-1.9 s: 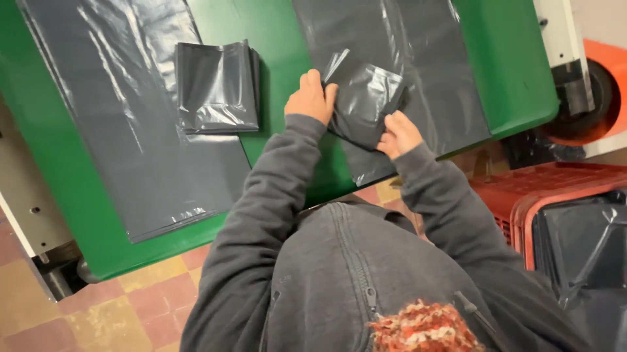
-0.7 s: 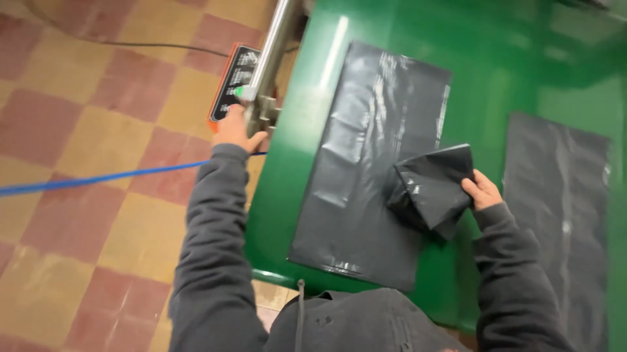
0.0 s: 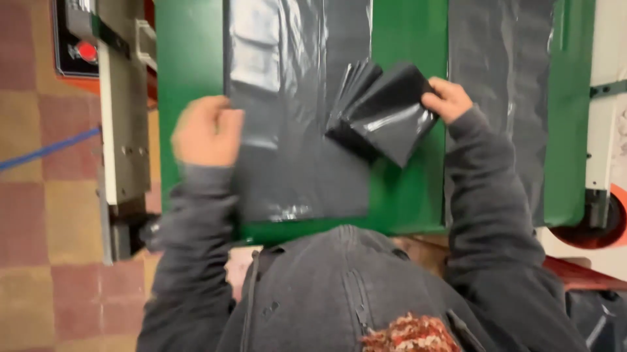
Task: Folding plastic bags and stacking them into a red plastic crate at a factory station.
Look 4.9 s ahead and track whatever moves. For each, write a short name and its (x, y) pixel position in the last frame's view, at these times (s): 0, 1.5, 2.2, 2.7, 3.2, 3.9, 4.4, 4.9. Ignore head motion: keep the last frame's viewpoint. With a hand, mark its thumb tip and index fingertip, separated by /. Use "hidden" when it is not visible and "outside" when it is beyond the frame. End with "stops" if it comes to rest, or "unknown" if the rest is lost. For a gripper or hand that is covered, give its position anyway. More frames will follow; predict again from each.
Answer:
folded black plastic bag: (394, 112) (354, 111) (376, 120) (482, 251) outside outside outside hidden
stack of folded black bags: (358, 108) (349, 124) (374, 118) (515, 267) outside outside outside outside
right hand: (425, 96)/(423, 95) (363, 111)/(360, 86) (387, 114)/(401, 100) (483, 262)/(526, 233) outside outside outside outside

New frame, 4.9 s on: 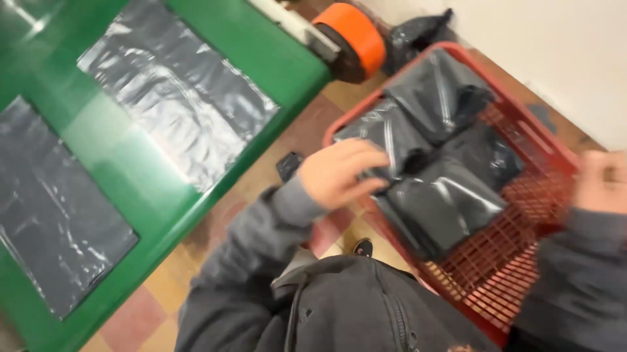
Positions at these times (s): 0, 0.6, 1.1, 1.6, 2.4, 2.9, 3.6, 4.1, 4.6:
black plastic bag: (178, 93) (193, 76) (185, 79) (180, 126) (210, 110) (213, 107) (157, 89) (148, 83) (160, 85)
left hand: (380, 184)/(385, 159) (243, 193)/(222, 160) (245, 191)/(218, 168) (142, 249)/(144, 226) (105, 90)/(95, 87) (89, 34)/(69, 18) (113, 121)/(155, 137) (140, 166)/(146, 171) (129, 164)/(108, 161)
right hand: (575, 165)/(568, 177) (295, 101)/(319, 82) (292, 84)/(296, 63) (306, 111)/(302, 111) (319, 157)/(313, 156) (322, 168)/(318, 163) (265, 124)/(259, 123) outside (165, 8)/outside

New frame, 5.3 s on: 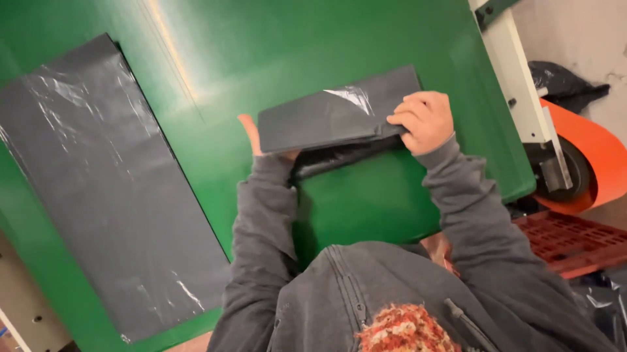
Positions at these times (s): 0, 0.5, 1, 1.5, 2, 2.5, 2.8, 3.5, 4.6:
black plastic bag: (338, 115) (356, 121) (351, 129) (356, 130) (347, 136) (370, 134) stops
black plastic bag: (113, 191) (113, 191) (113, 191) (113, 191) (113, 191) (164, 198) (163, 195) (202, 203) (196, 163)
left hand: (244, 117)/(288, 106) (352, 131)/(340, 99) (318, 183)/(315, 159) (312, 138)/(320, 157) (305, 151)/(289, 145) (232, 332)/(189, 311) (232, 324)/(202, 313) outside/(176, 345) (112, 173)/(91, 167)
right hand: (403, 125)/(392, 118) (328, 140)/(332, 97) (356, 157)/(360, 120) (360, 176)/(353, 170) (381, 167)/(374, 157) (247, 296)/(231, 284) (238, 299)/(221, 282) (272, 274)/(269, 268) (188, 122)/(185, 97)

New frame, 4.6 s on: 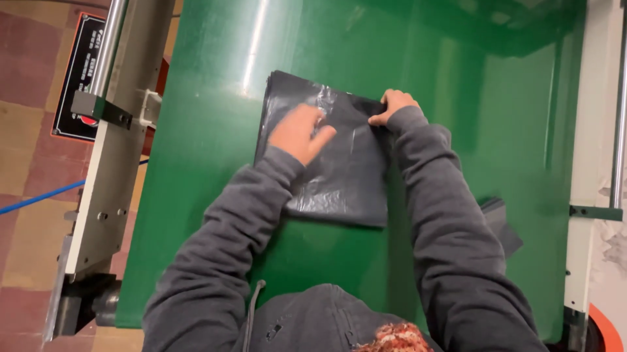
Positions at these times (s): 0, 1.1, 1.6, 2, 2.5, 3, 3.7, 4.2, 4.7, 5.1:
black plastic bag: (502, 227) (502, 227) (502, 227) (502, 227) (504, 252) (464, 237) hidden hidden hidden hidden
black plastic bag: (325, 152) (341, 195) (367, 217) (386, 223) outside (609, 311) outside stops
black plastic bag: hidden hidden hidden hidden hidden hidden hidden (378, 282) (378, 282) (359, 287)
left hand: (325, 127)/(312, 109) (293, 210)/(295, 204) (344, 181)/(335, 201) (366, 194)/(357, 187) (523, 248)/(518, 235) (503, 236)/(498, 223) outside (336, 297)/(340, 290) (322, 295)/(332, 288) (324, 286)/(330, 287)
right hand: (370, 123)/(384, 103) (342, 238)/(339, 211) (362, 242)/(358, 247) (366, 227)/(365, 232) (559, 288)/(590, 295) (520, 265)/(563, 273) outside outside outside outside

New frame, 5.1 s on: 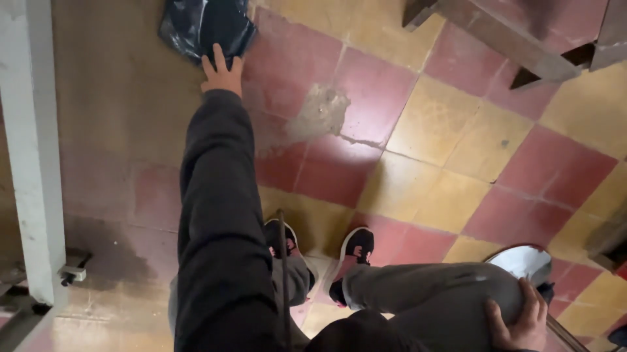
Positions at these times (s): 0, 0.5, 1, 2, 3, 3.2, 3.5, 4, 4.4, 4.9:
black plastic bag: (208, 24) (162, 20) (89, 314) hidden hidden hidden hidden hidden hidden hidden
left hand: (232, 74)/(236, 56) (171, 39)/(156, 15) (146, 330)/(132, 314) unknown
right hand: (488, 301)/(524, 280) (490, 304)/(528, 282) (408, 341)/(427, 310) unknown

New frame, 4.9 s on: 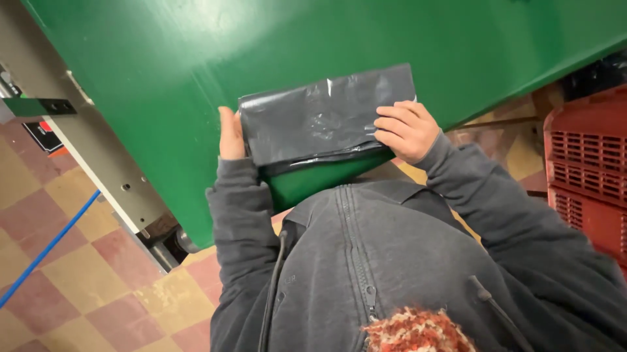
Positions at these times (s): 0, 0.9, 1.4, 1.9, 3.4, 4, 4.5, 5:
black plastic bag: (328, 117) (351, 120) (366, 123) (366, 104) outside outside outside outside
left hand: (224, 109)/(257, 101) (350, 148)/(326, 105) (342, 184)/(340, 174) (343, 97)/(330, 101) outside outside outside outside
right hand: (385, 140)/(379, 130) (360, 116)/(370, 70) (348, 181)/(339, 154) (388, 124)/(379, 119) outside outside outside outside

